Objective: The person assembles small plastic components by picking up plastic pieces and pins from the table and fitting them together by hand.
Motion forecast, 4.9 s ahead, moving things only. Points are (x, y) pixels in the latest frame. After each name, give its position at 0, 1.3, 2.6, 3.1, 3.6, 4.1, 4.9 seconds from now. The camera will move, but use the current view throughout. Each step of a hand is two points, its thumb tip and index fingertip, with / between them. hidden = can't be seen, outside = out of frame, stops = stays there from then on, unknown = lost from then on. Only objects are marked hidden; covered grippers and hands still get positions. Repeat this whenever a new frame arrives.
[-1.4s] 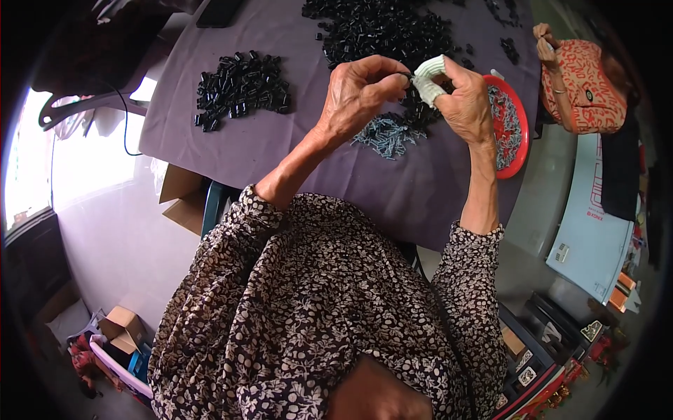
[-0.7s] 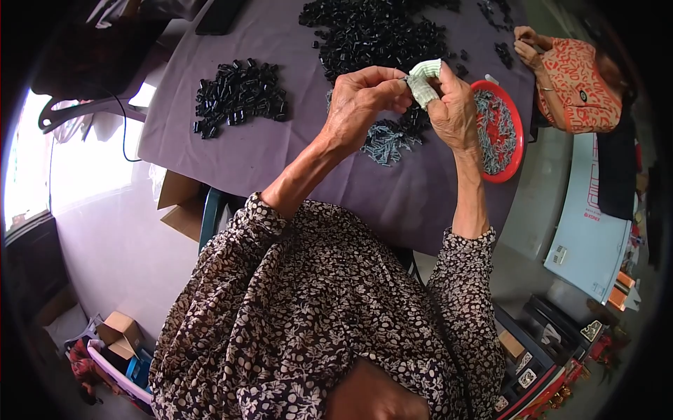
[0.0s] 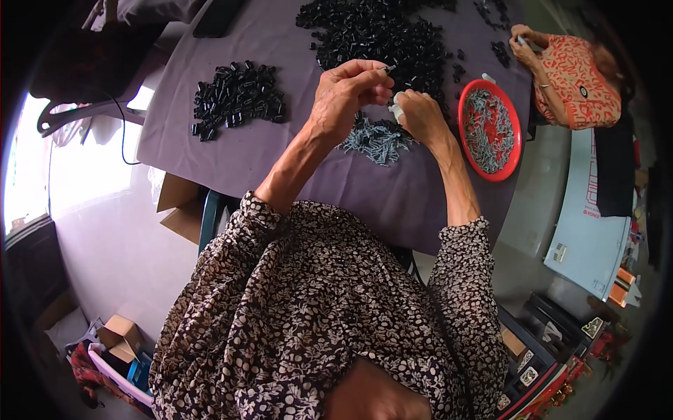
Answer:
small black plastic piece: (385, 70) (425, 71) (417, 77) (417, 78) (418, 77) (410, 73) hidden
small grey pin: (392, 67) (431, 69) hidden hidden hidden hidden hidden
small black plastic cap: hidden (435, 68) (422, 75) (422, 78) (421, 76) (414, 71) (415, 86)
left hand: (381, 71)/(386, 71) (421, 73)/(426, 74) (412, 77)/(417, 75) (414, 78)/(420, 80) (415, 79)/(415, 76) (403, 72)/(410, 76) (409, 88)/(411, 93)
right hand: (400, 108)/(403, 104) (447, 74)/(438, 61) (442, 75)/(432, 62) (440, 78)/(431, 65) (443, 81)/(433, 66) (421, 86)/(421, 62) (417, 101)/(419, 85)

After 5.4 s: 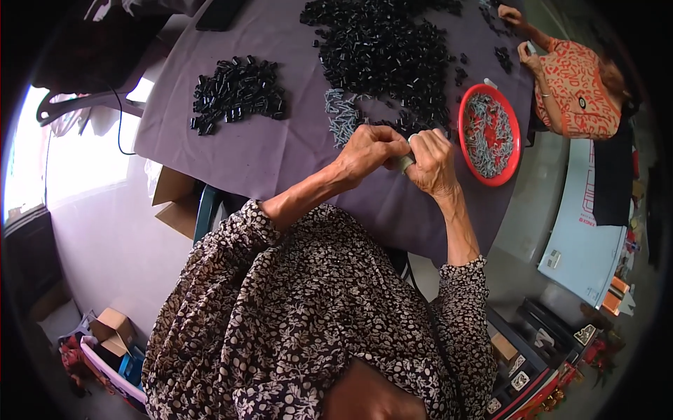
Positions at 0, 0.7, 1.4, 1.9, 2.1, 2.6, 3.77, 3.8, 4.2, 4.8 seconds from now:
small black plastic piece: hidden hidden hidden hidden (366, 95) (371, 91) (399, 95) (401, 92) (410, 66) (398, 58)
small grey pin: hidden hidden hidden hidden hidden hidden (404, 89) (404, 89) (417, 65) (404, 55)
left hand: (406, 147)/(405, 152) (285, 89)/(283, 83) (358, 75)/(364, 77) (353, 88)/(357, 87) (361, 92)/(363, 90) (364, 90)/(369, 88) (393, 98)/(394, 94) (394, 99)/(395, 94) (405, 63)/(408, 61) (392, 57)/(395, 55)
right hand: (401, 151)/(417, 152) (397, 104)/(400, 105) (399, 127)/(394, 115) (419, 125)/(413, 117) (406, 120)/(401, 115) (395, 118)/(397, 117) (412, 94)/(406, 76) (414, 91)/(407, 74) (438, 64)/(426, 44) (411, 104)/(413, 102)

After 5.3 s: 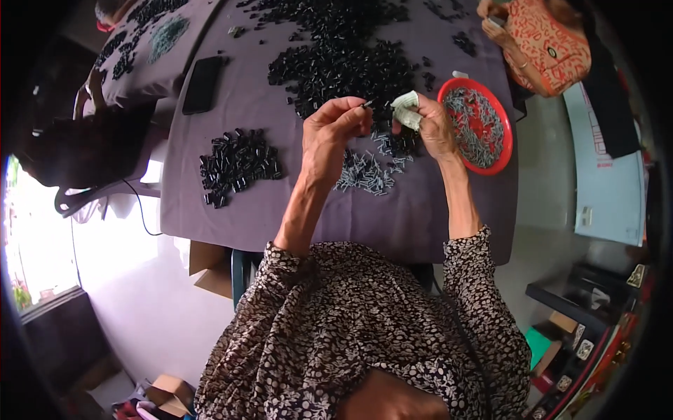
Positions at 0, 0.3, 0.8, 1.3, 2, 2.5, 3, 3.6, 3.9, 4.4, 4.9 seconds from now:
small black plastic piece: (365, 106) (379, 110) (376, 110) (387, 112) (387, 114) (387, 116) (388, 117) (387, 118) (385, 118) (387, 120) (382, 118)
small grey pin: (370, 103) (383, 108) (387, 109) (391, 110) hidden hidden hidden hidden hidden hidden hidden
left hand: (361, 109)/(364, 103) (375, 112)/(378, 105) (370, 112)/(374, 105) (383, 114)/(386, 108) (385, 116)/(385, 110) (383, 119)/(384, 112) (388, 120)/(387, 112) (386, 121)/(385, 114) (385, 123)/(383, 114) (387, 125)/(384, 118) (381, 122)/(383, 124)
right hand: (399, 111)/(392, 110) (395, 113)/(390, 103) (392, 119)/(394, 106) (409, 103)/(404, 92) (401, 110)/(394, 100) (401, 113)/(393, 102) (405, 109)/(394, 103) (397, 111)/(390, 105) (394, 111)/(387, 107) (399, 113)/(387, 107) (393, 120)/(390, 105)

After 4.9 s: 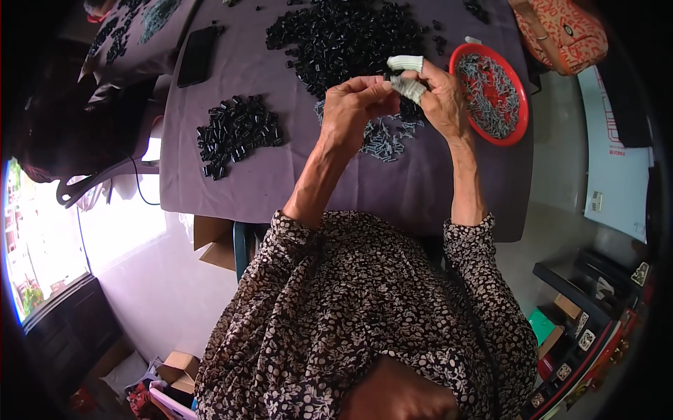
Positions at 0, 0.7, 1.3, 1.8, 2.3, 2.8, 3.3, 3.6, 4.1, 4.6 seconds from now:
small black plastic cap: (389, 75) (393, 81) (395, 82) (398, 83) (398, 87) hidden hidden hidden hidden hidden
left hand: (386, 84)/(389, 86) (388, 90)/(390, 86) (388, 85)/(394, 86) (391, 85)/(395, 86) (394, 89)/(397, 91) (402, 109)/(405, 111) (405, 136)/(407, 141) (411, 144)/(409, 148) (293, 107)/(288, 100) (298, 102)/(292, 97)
right hand: (399, 81)/(395, 66) (408, 96)/(401, 78) (404, 99)/(404, 81) (406, 99)/(409, 88) (406, 102)/(404, 87) (410, 119)/(412, 111) (405, 140)/(416, 135) (408, 147)/(419, 144) (417, 102)/(409, 92) (398, 92)/(396, 88)

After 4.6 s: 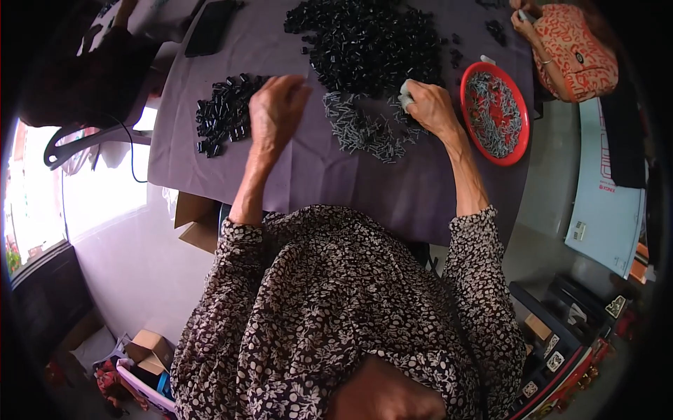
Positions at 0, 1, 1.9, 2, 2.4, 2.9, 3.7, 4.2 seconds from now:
small black plastic piece: hidden (373, 92) (378, 91) (381, 91) (379, 93) (370, 87) (390, 93) (401, 95)
left hand: (308, 88)/(303, 82) (364, 82)/(368, 84) (370, 87)/(376, 84) (372, 89)/(378, 85) (371, 91)/(376, 89) (364, 86)/(367, 84) (381, 91)/(388, 87) (396, 93)/(400, 89)
right hand: (408, 96)/(407, 92) (403, 98)/(402, 98) (409, 102)/(409, 100) (413, 101)/(412, 98) (398, 99)/(398, 100) (411, 99)/(405, 96) (418, 90)/(411, 85) (422, 90)/(411, 83)

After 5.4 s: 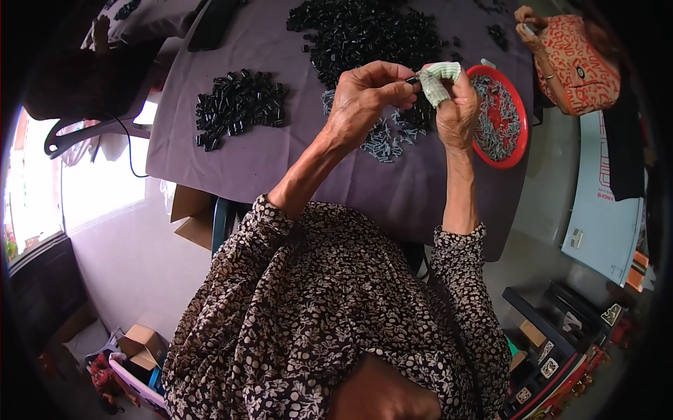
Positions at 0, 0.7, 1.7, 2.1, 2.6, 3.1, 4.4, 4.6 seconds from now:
right hand: (429, 80)/(424, 71) (434, 79)/(430, 66) (429, 84)/(424, 70) (434, 82)/(428, 72) (430, 85)/(426, 73) (423, 84)/(420, 74) (426, 92)/(423, 71) (421, 91)/(416, 76)

